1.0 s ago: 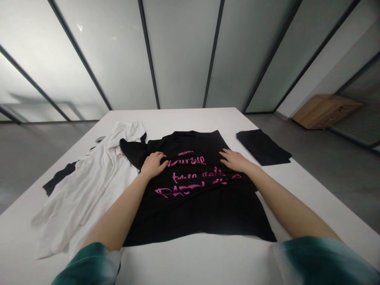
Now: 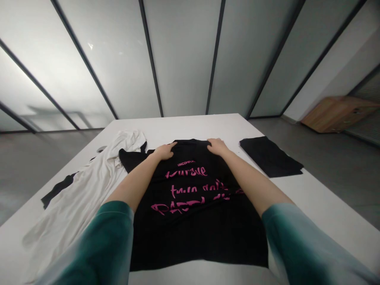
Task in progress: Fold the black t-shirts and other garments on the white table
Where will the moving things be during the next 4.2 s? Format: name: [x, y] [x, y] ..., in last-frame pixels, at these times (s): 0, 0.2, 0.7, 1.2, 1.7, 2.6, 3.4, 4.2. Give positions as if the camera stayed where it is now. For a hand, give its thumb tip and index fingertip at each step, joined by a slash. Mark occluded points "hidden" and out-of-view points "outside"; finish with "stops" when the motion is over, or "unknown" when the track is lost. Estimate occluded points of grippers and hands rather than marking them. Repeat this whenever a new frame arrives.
black t-shirt with pink lettering: [194, 195] [193, 197] [194, 190] [193, 187] stops
left hand: [171, 152]/[174, 144] [171, 151]/[172, 150] [172, 147]/[169, 139] [170, 168]/[167, 160] [144, 161]/[141, 154] [130, 158]/[126, 153] [121, 157]/[112, 157] [122, 142]/[121, 138]
right hand: [209, 146]/[207, 143] [208, 145]/[208, 144] [206, 143]/[206, 135] [209, 172]/[208, 162] stops

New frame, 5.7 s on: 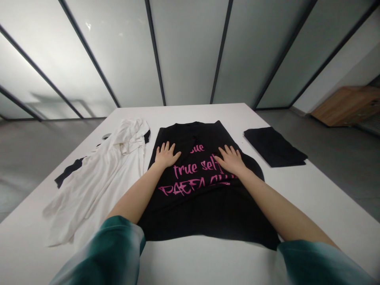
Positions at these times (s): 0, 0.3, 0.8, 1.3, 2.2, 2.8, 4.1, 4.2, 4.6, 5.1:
left hand: [179, 152]/[173, 144] [176, 150]/[169, 143] [165, 132]/[166, 130] [162, 129]/[160, 129] [183, 156]/[181, 149] [177, 154]/[177, 156] [180, 155]/[177, 147] [180, 155]/[176, 147] [169, 147]/[165, 142] [160, 137]/[162, 137]

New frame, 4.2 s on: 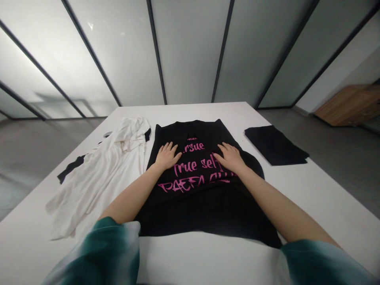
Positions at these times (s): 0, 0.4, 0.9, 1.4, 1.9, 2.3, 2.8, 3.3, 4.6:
black t-shirt with pink lettering: [194, 173] [195, 173] [195, 174] [195, 175] [195, 167] [195, 169] [201, 171] [195, 139] [197, 165]
left hand: [180, 153]/[177, 145] [170, 145]/[166, 140] [161, 136]/[162, 136] [157, 118]/[160, 122] [159, 150]/[155, 144] [143, 194]/[145, 185] [121, 154]/[130, 148] [158, 147]/[150, 140] [141, 163]/[141, 158]
right hand: [214, 154]/[217, 146] [226, 146]/[227, 142] [226, 136]/[224, 135] [228, 120]/[226, 123] [236, 151]/[237, 143] [250, 195]/[258, 194] [289, 166]/[285, 166] unknown

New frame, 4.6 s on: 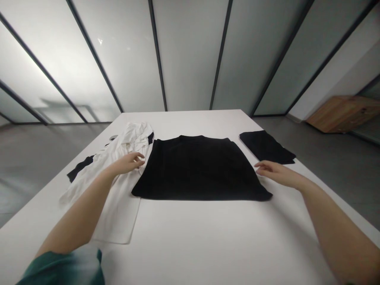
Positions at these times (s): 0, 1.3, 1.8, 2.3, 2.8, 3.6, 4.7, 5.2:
black t-shirt with pink lettering: [198, 168] [195, 158] [199, 163] stops
left hand: [146, 166]/[146, 162] [151, 132]/[150, 132] [167, 162]/[160, 152] [165, 163]/[159, 154] [165, 163]/[159, 154] [147, 180]/[143, 178] [143, 184]/[139, 179] [148, 182]/[148, 170]
right hand: [254, 173]/[252, 170] [239, 131]/[239, 130] [236, 153]/[238, 150] [253, 173]/[254, 173] [259, 173]/[262, 175] [252, 164]/[251, 167] stops

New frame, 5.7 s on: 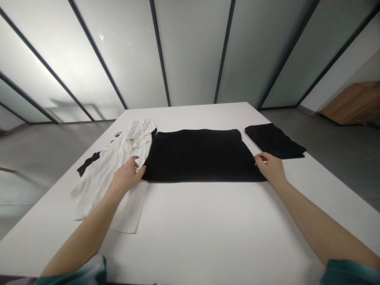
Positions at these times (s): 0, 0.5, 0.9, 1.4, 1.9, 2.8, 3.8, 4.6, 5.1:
black t-shirt with pink lettering: [200, 155] [200, 156] [200, 157] [200, 156] [199, 157] [196, 154] [208, 110] [200, 147] [201, 149]
left hand: [143, 166]/[139, 158] [172, 164]/[166, 152] [170, 168]/[168, 154] [180, 169]/[175, 157] [193, 137]/[191, 133] [200, 135]/[197, 134] [173, 81]/[173, 76] [174, 148]/[171, 146] [173, 152]/[173, 148]
right hand: [256, 156]/[255, 160] [224, 160]/[227, 151] [222, 166]/[227, 153] [216, 168]/[220, 157] [221, 179]/[219, 180] [201, 169]/[202, 174] [263, 86]/[262, 91] [230, 149]/[229, 148] [235, 151]/[232, 146]

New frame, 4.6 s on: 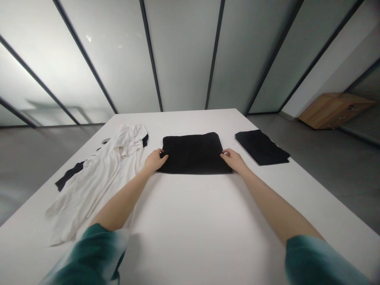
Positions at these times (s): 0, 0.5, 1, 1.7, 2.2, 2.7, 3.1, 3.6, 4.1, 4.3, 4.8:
left hand: [166, 156]/[163, 153] [165, 160]/[165, 155] [166, 145]/[163, 141] [173, 138]/[172, 132] [180, 155]/[176, 146] [174, 151]/[171, 148] [177, 154]/[174, 145] [179, 156]/[177, 147] stops
right hand: [221, 156]/[221, 154] [226, 157]/[224, 153] [224, 155]/[223, 153] [224, 154]/[223, 150] [209, 163]/[210, 155] [214, 158]/[213, 155] stops

